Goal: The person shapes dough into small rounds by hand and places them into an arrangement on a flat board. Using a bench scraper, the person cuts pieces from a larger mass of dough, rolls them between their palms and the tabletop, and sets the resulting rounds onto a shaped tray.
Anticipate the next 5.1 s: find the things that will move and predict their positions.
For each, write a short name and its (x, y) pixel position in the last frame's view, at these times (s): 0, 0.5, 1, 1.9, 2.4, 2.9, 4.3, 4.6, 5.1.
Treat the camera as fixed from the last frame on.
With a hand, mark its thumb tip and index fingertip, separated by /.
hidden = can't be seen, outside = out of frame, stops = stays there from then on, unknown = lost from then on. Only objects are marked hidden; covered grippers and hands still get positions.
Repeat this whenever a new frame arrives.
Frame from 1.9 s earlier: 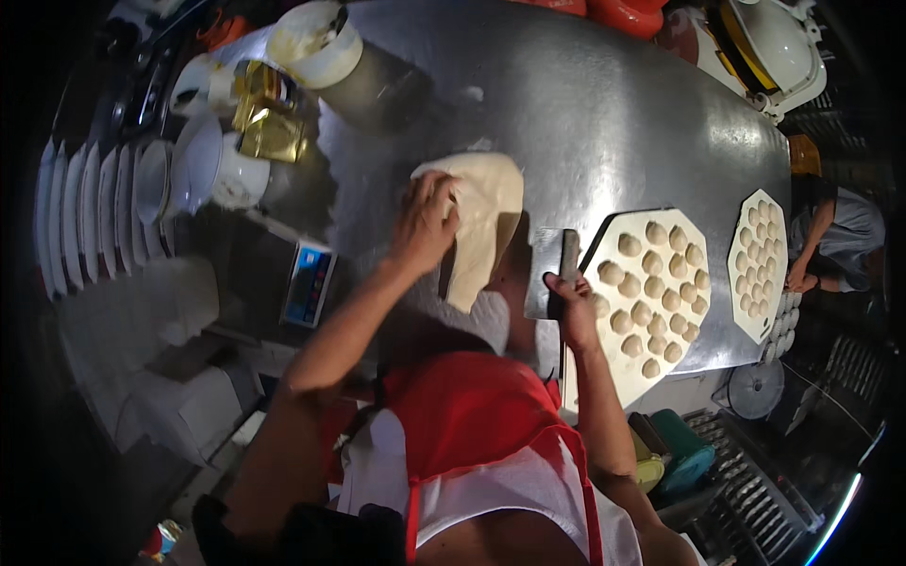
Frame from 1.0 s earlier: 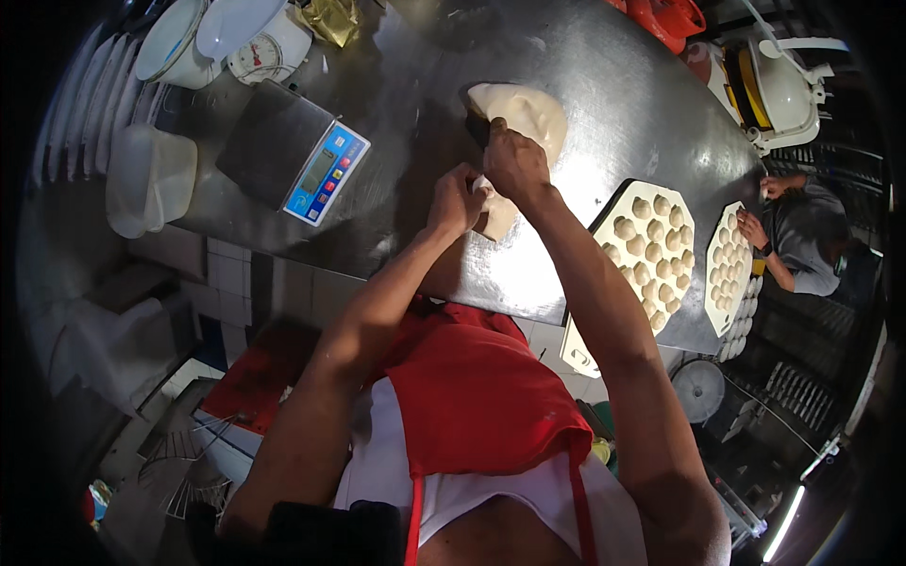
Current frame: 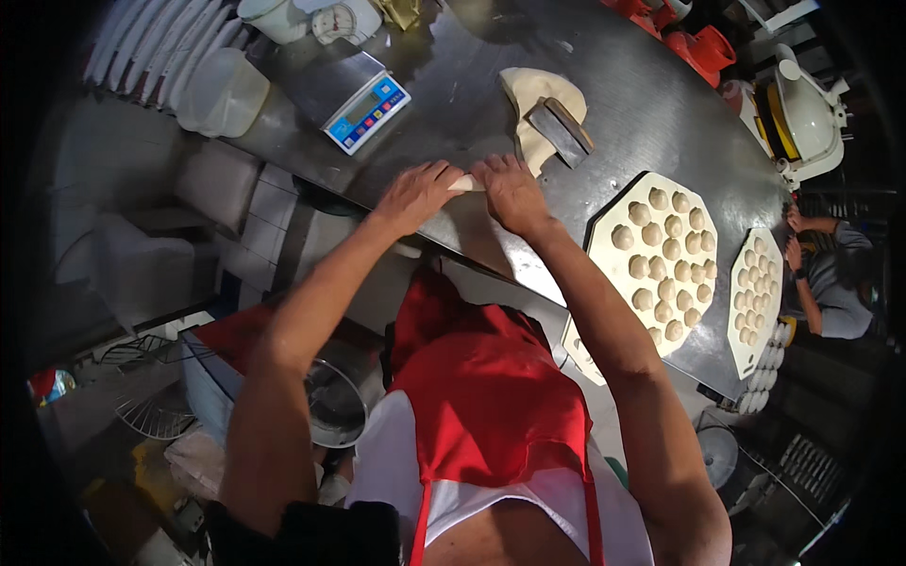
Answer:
short dough log: (466, 183) (438, 175) (423, 200) (514, 208) (545, 229) (533, 233) (562, 260) stops
small dough ball: hidden hidden hidden (551, 217) (539, 256) (618, 272) stops
small dough ball: hidden hidden hidden hidden hidden hidden hidden (606, 306) (635, 328)
left hand: (453, 193)/(458, 176) (457, 144)/(445, 115) (423, 219)/(430, 185) (519, 226)/(513, 225) (543, 245)/(530, 237) (531, 241)/(551, 213) (549, 268)/(543, 264) (569, 300)/(566, 294) (576, 271)/(564, 264)
right hand: (482, 189)/(471, 173) (460, 148)/(474, 121) (466, 217)/(468, 197) (527, 196)/(543, 220) (516, 252)/(528, 243) (597, 266)/(621, 264) (583, 267)/(590, 262) (597, 283)/(588, 297) (628, 329)/(639, 324)

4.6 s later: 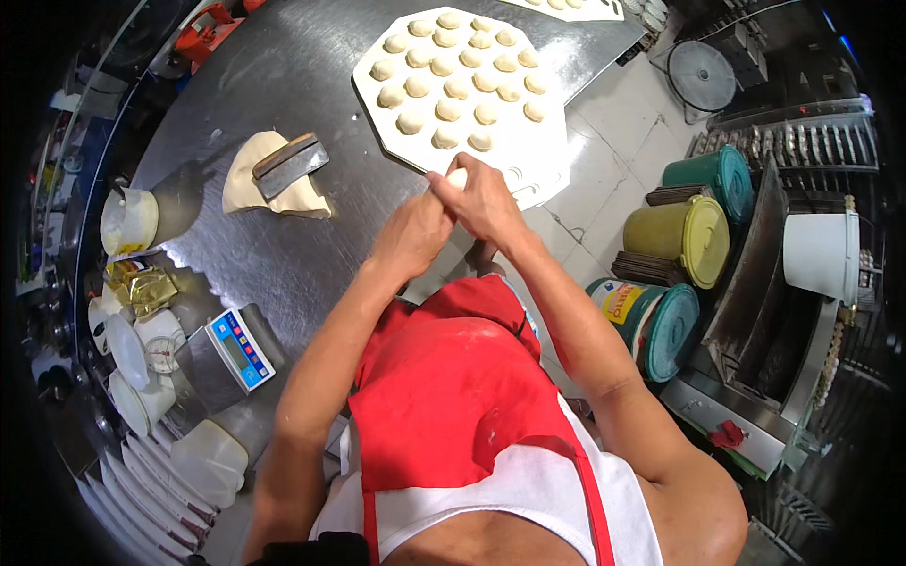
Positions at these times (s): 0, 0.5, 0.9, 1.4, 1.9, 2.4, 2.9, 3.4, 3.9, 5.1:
short dough log: (408, 198) (412, 193) (388, 218) (371, 185) (359, 167) (358, 166) (384, 178) (351, 160) (368, 140) (387, 105)
white octagonal board with dough balls: (462, 99) (462, 99) (462, 99) (461, 100) (444, 72) outside outside stops
white octagonal board with round marks: hidden hidden hidden hidden (496, 202) (496, 202) (456, 112) (451, 108) (458, 101) (458, 101)
small dough ball: (456, 178) (498, 144) outside stops
small dough ball: hidden hidden hidden hidden hidden hidden hidden hidden (371, 95) (416, 34)
left hand: (448, 207)/(443, 206) (426, 183)/(419, 191) (399, 192)/(389, 195) (383, 156)/(376, 158) (371, 135)/(369, 142) (369, 152)/(356, 152) (396, 167)/(381, 175) (362, 157)/(333, 144) (382, 165)/(382, 168) (390, 103)/(377, 92)
right hand: (431, 178)/(453, 183) (510, 139)/(511, 123) (528, 119)/(530, 111) (541, 157)/(550, 154) (518, 109)/(517, 114) outside (478, 45)/(478, 22) (465, 45)/(462, 28) (363, 107)/(372, 101) (393, 98)/(387, 93)

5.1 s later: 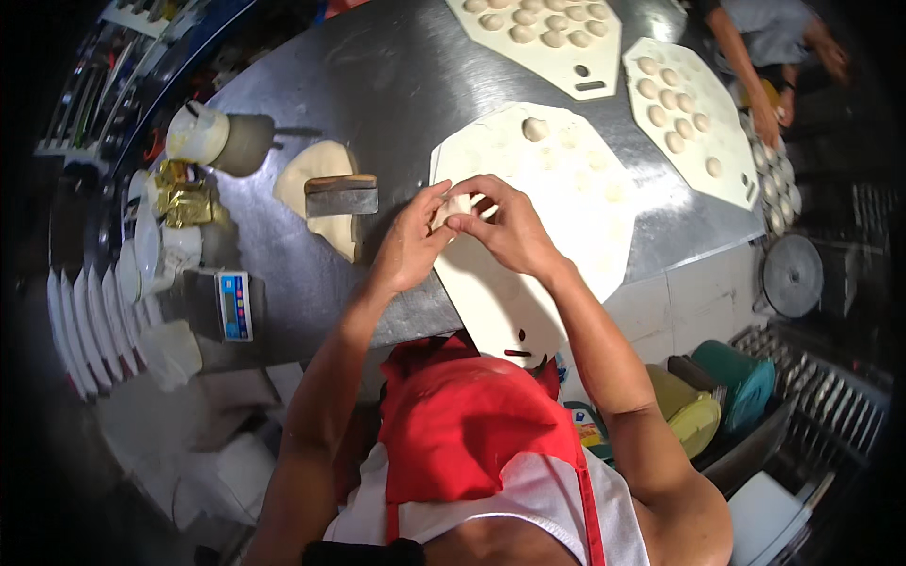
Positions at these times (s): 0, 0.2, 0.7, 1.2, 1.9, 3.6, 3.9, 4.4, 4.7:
metal bench scraper: (341, 195) (341, 195) (341, 195) (341, 195) (285, 168) (342, 137) stops
large dough mass: (311, 187) (311, 187) (311, 187) (311, 187) (339, 206) (332, 177) stops
short dough log: (450, 212) (463, 218) (487, 223) (325, 280) hidden hidden hidden hidden hidden
small dough ball: hidden hidden (534, 194) (569, 139) stops
left hand: (453, 214)/(453, 187) (460, 242)/(457, 249) (490, 228)/(482, 229) (326, 278)/(318, 277) (322, 185)/(308, 176) (343, 303)/(333, 281) (357, 282)/(333, 259) (353, 298)/(340, 266) (396, 314)/(379, 274)
right hand: (457, 212)/(459, 197) (460, 208)/(469, 203) (518, 201)/(524, 187) (469, 154)/(469, 139) (297, 172)/(269, 154) (366, 289)/(354, 273) (354, 282)/(348, 247) (368, 303)/(357, 272) (526, 197)/(528, 181)

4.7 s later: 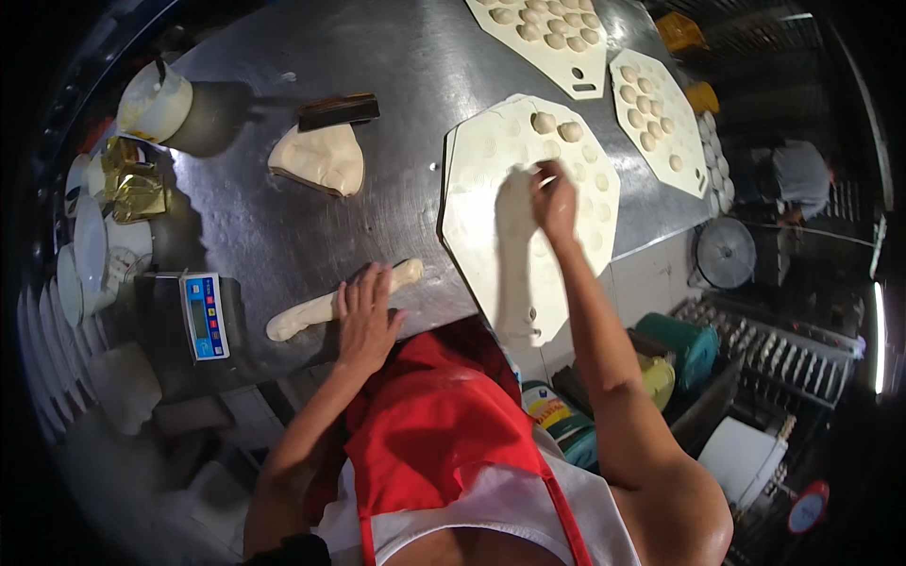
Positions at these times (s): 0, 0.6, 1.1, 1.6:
long dough log: (340, 301) (373, 270) (337, 297) (349, 268)
small dough ball: hidden hidden (413, 250) (477, 192)
left hand: (396, 309)/(377, 266) (406, 238)/(407, 235) (403, 277)/(391, 272) (390, 234)/(380, 231)
right hand: (524, 184)/(526, 169) (469, 197)/(460, 197) (382, 248)/(410, 255) (466, 196)/(474, 182)

